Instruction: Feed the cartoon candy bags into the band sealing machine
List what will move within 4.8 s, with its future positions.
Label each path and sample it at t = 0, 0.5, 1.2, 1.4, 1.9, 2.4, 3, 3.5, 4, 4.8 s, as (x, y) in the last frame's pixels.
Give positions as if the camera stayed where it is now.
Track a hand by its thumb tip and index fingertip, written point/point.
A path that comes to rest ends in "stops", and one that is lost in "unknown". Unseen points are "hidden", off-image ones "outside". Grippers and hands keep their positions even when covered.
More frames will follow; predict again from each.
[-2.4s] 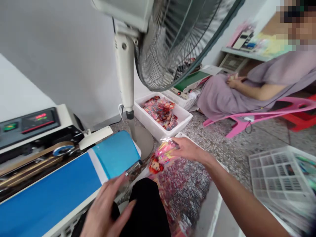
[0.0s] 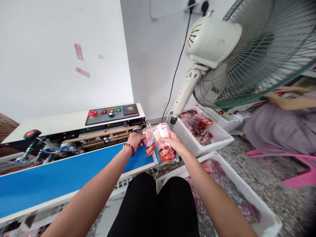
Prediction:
cartoon candy bag: (150, 143) (128, 143) (57, 174) (57, 174) (57, 174) hidden hidden hidden hidden hidden
cartoon candy bag: hidden hidden (153, 143) (148, 144) (115, 154) (115, 154) (115, 154) hidden hidden hidden
left hand: (147, 135)/(145, 141) (130, 142)/(126, 139) (145, 138)/(145, 140) (142, 138)/(142, 140) (141, 143)/(141, 146) (151, 136)/(149, 134) (155, 138)/(153, 138) (157, 139)/(154, 140) (156, 134)/(153, 136) unknown
right hand: (159, 139)/(160, 134) (158, 138)/(158, 133) (158, 138)/(159, 133) (158, 137)/(159, 133) (156, 138)/(157, 134) (158, 139)/(159, 133) (161, 141)/(163, 137) (161, 141)/(162, 136) (164, 138)/(165, 133) (165, 137)/(167, 133)

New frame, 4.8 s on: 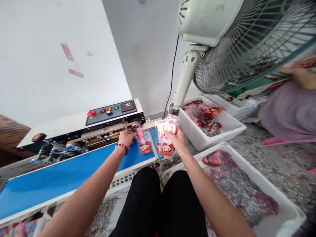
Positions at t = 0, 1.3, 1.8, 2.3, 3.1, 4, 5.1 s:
stack of cartoon candy bags: (166, 137) (163, 138) (160, 138) (166, 139) (161, 138) (159, 139) (168, 139)
cartoon candy bag: hidden (132, 145) (90, 161) (90, 161) hidden hidden hidden
cartoon candy bag: hidden hidden hidden (140, 140) (67, 167) hidden hidden
cartoon candy bag: hidden hidden hidden hidden hidden (128, 152) (26, 180)
right hand: (164, 131)/(166, 127) (160, 133)/(162, 129) (159, 133)/(160, 129) (162, 133)/(164, 130) (158, 134)/(159, 130) (156, 135)/(156, 131) (163, 134)/(165, 131)

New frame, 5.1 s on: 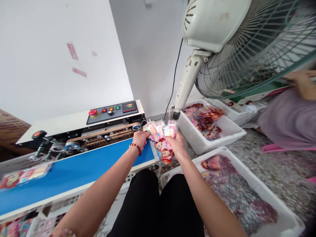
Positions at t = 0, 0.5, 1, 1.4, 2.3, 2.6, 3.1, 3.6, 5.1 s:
stack of cartoon candy bags: (168, 141) (164, 141) (166, 141) (163, 142) (160, 140) (161, 140) (165, 140) (158, 139) hidden
cartoon candy bag: (157, 136) (135, 146) (92, 159) (92, 159) hidden hidden hidden hidden hidden
cartoon candy bag: hidden hidden (154, 140) (135, 147) (45, 172) (45, 172) hidden hidden hidden
cartoon candy bag: hidden hidden hidden hidden hidden hidden (149, 139) (114, 150) hidden
left hand: (152, 132)/(149, 136) (130, 138)/(126, 139) (149, 133)/(148, 137) (128, 139)/(126, 142) (157, 133)/(152, 138) (157, 133)/(153, 136) (145, 133)/(143, 137) (145, 138)/(144, 141) (142, 136)/(141, 139)
right hand: (164, 136)/(165, 133) (162, 136)/(163, 132) (162, 136)/(163, 134) (159, 137)/(160, 135) (158, 136)/(159, 132) (158, 135)/(160, 130) (161, 136)/(162, 132) (153, 136)/(156, 131) (161, 132)/(160, 132)

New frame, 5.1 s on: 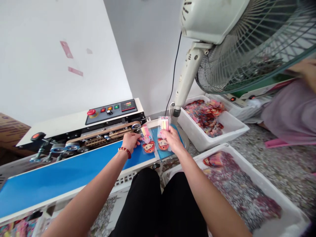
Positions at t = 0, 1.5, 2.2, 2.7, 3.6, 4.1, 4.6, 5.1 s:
cartoon candy bag: (147, 140) (109, 147) (94, 165) (141, 192) (140, 201) (129, 203) outside outside
cartoon candy bag: (163, 134) (156, 139) (156, 139) (149, 140) (119, 151) (119, 151) (119, 151) hidden
left hand: (142, 135)/(141, 138) (115, 143)/(112, 146) (99, 165)/(98, 166) (143, 198)/(139, 192) (142, 201)/(138, 195) (134, 196)/(129, 187) (119, 213)/(120, 200) outside
right hand: (161, 130)/(160, 130) (153, 136)/(154, 134) (151, 136)/(153, 133) (149, 133)/(150, 134) (128, 145)/(128, 141) (130, 186)/(135, 186) (127, 208)/(130, 208) outside

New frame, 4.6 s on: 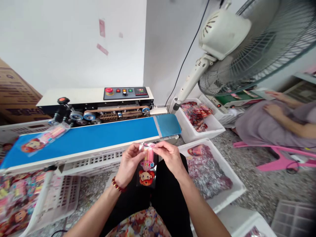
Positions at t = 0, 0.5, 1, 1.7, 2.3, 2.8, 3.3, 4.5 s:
cartoon candy bag: (147, 165) (148, 184) (148, 186) (152, 178) (152, 175) (146, 178) (146, 173) (141, 167)
left hand: (148, 151)/(144, 148) (152, 161)/(149, 161) (153, 163)/(148, 163) (153, 152)/(150, 156) (155, 151)/(149, 154) (145, 158)/(142, 159) (146, 159)/(144, 160) (137, 159)/(138, 156)
right hand: (153, 149)/(153, 151) (156, 159)/(155, 161) (152, 159)/(152, 162) (152, 159)/(155, 161) (149, 164)/(149, 164) (145, 165)/(149, 168) (145, 169)/(147, 169) (141, 167)/(142, 166)

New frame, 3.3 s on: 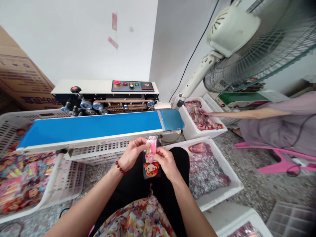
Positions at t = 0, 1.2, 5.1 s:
cartoon candy bag: (151, 157) (146, 153) hidden
stack of cartoon candy bags: (197, 148) (197, 148) (203, 137)
left hand: (151, 145)/(149, 146) (143, 144)/(143, 143) unknown
right hand: (149, 154)/(151, 154) (146, 153)/(146, 152) (201, 147)/(204, 146)

